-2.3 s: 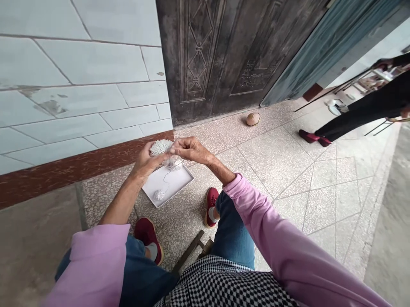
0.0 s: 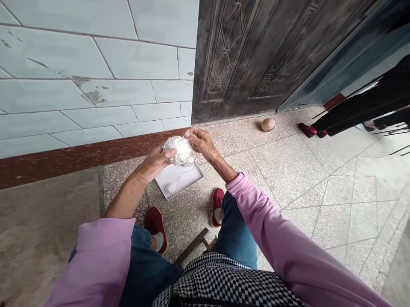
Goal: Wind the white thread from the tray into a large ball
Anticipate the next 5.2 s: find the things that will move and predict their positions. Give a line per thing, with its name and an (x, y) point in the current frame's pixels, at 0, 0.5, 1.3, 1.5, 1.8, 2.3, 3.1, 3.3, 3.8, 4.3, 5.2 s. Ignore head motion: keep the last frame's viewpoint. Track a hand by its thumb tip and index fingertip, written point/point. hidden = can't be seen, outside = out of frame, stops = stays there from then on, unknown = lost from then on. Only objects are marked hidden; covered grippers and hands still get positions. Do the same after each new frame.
large white thread ball: (179, 150) (176, 137) (177, 148) (174, 146) (179, 150) (175, 142) (172, 147) (183, 155) (174, 140) (159, 139) (115, 116)
left hand: (180, 151)/(181, 146) (179, 143)/(176, 133) (182, 155)/(180, 141) (183, 152)/(178, 141) (182, 154)/(182, 142) (172, 141)/(174, 129) (178, 150)/(174, 143) (183, 153)/(184, 150) (168, 139)/(173, 129) (165, 140)/(151, 131) (98, 114)/(105, 111)
right hand: (174, 128)/(188, 139) (182, 140)/(188, 146) (171, 137)/(189, 144) (170, 137)/(188, 144) (174, 125)/(192, 137) (175, 125)/(189, 138) (168, 139)/(188, 148) (172, 132)/(193, 142) (176, 132)/(189, 144) (168, 156)/(174, 163) (196, 143)/(198, 149)

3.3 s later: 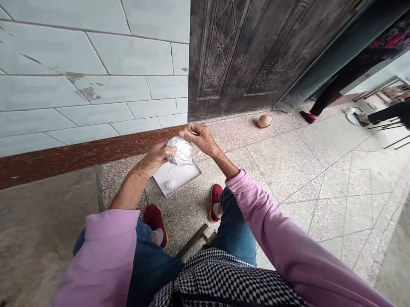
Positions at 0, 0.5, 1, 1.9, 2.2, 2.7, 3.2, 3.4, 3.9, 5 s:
large white thread ball: (180, 150) (171, 135) (156, 135) (111, 112) (56, 117) (42, 127) (155, 128) (164, 127) (174, 136) (153, 141)
left hand: (179, 148)/(181, 146) (163, 134)/(169, 125) (161, 135)/(147, 128) (93, 109)/(100, 108) (10, 106)/(54, 114) (12, 130)/(33, 126) (151, 122)/(150, 126) (165, 124)/(159, 124) (182, 138)/(173, 132) (164, 149)/(151, 134)
right hand: (168, 127)/(189, 137) (172, 128)/(185, 140) (165, 152)/(171, 159) (193, 139)/(195, 145) (198, 139)/(199, 144) (213, 139)/(208, 141) (160, 137)/(165, 144) (165, 143)/(171, 152) (180, 130)/(187, 141) (157, 150)/(169, 158)

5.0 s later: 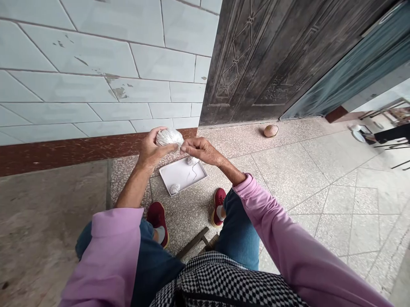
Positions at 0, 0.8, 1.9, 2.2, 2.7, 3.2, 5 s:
large white thread ball: (169, 138) (177, 133) (186, 139) (174, 134) (193, 147) (175, 134) (188, 148)
left hand: (179, 146)/(168, 132) (181, 135)/(176, 130) (183, 134)/(187, 134) (182, 137)/(172, 128) (197, 144)/(196, 142) (179, 136)/(168, 126) (191, 151)/(187, 140)
right hand: (173, 147)/(182, 155) (181, 143)/(189, 150) (183, 130)/(197, 143) (175, 148)/(184, 156) (188, 130)/(200, 139) (176, 150)/(184, 157) (184, 132)/(201, 140)

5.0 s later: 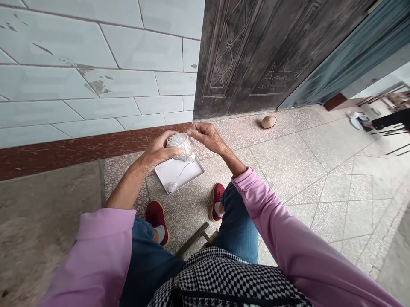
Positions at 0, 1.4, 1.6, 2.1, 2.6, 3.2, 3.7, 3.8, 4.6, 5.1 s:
large white thread ball: (181, 147) (183, 147) (186, 148) (175, 133) (171, 135) (181, 139) (164, 131) (166, 132) (184, 147) (174, 131)
left hand: (184, 150)/(180, 137) (185, 151)/(184, 137) (186, 152)/(187, 141) (173, 129)/(176, 122) (180, 141)/(170, 131) (179, 138)/(184, 132) (173, 134)/(157, 122) (176, 136)/(161, 125) (187, 153)/(187, 133) (183, 135)/(168, 122)
right hand: (176, 129)/(194, 137) (175, 126)/(193, 137) (176, 124)/(196, 135) (183, 131)/(190, 138) (169, 136)/(187, 144) (177, 126)/(194, 137) (168, 149)/(177, 156) (165, 145)/(178, 153) (177, 130)/(195, 141) (179, 147)/(186, 156)

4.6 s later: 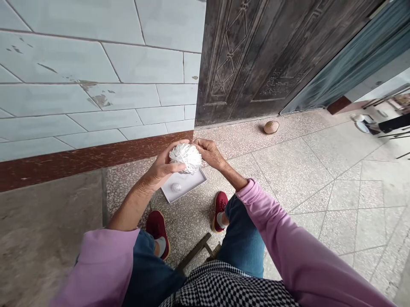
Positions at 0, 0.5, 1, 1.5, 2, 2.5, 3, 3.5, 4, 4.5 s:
large white thread ball: (185, 158) (175, 141) (195, 161) (186, 147) (172, 144) (178, 147) (193, 161) (183, 151) (170, 146) (188, 158)
left hand: (188, 165)/(188, 143) (184, 145)/(169, 131) (198, 161)/(195, 150) (188, 152)/(186, 139) (183, 154)/(170, 134) (189, 155)/(180, 140) (198, 169)/(196, 149) (185, 154)/(187, 146) (175, 146)/(167, 139) (193, 160)/(190, 151)
right hand: (178, 140)/(196, 151) (180, 157)/(187, 165) (187, 143)/(208, 149) (192, 141)/(196, 147) (177, 150)/(185, 160) (178, 148)/(193, 157) (180, 139)/(199, 147) (182, 136)/(191, 145) (179, 155)/(183, 162) (187, 140)/(197, 148)

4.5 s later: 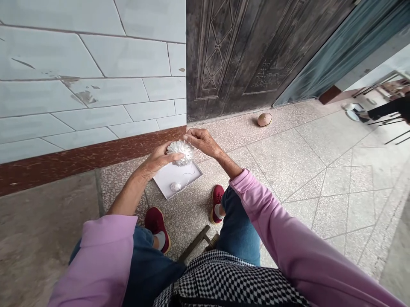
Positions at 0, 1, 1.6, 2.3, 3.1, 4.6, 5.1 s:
large white thread ball: (180, 153) (169, 142) (195, 154) (193, 146) (149, 142) (177, 156) (172, 139)
left hand: (185, 154)/(182, 147) (179, 147)/(168, 137) (199, 157)/(200, 145) (191, 144)/(194, 139) (161, 148)/(143, 137) (181, 158)/(179, 149) (170, 138)/(173, 133)
right hand: (179, 135)/(189, 143) (170, 138)/(182, 148) (184, 139)/(200, 146) (187, 128)/(199, 140) (151, 154)/(167, 161) (168, 135)/(185, 145) (178, 136)/(188, 143)

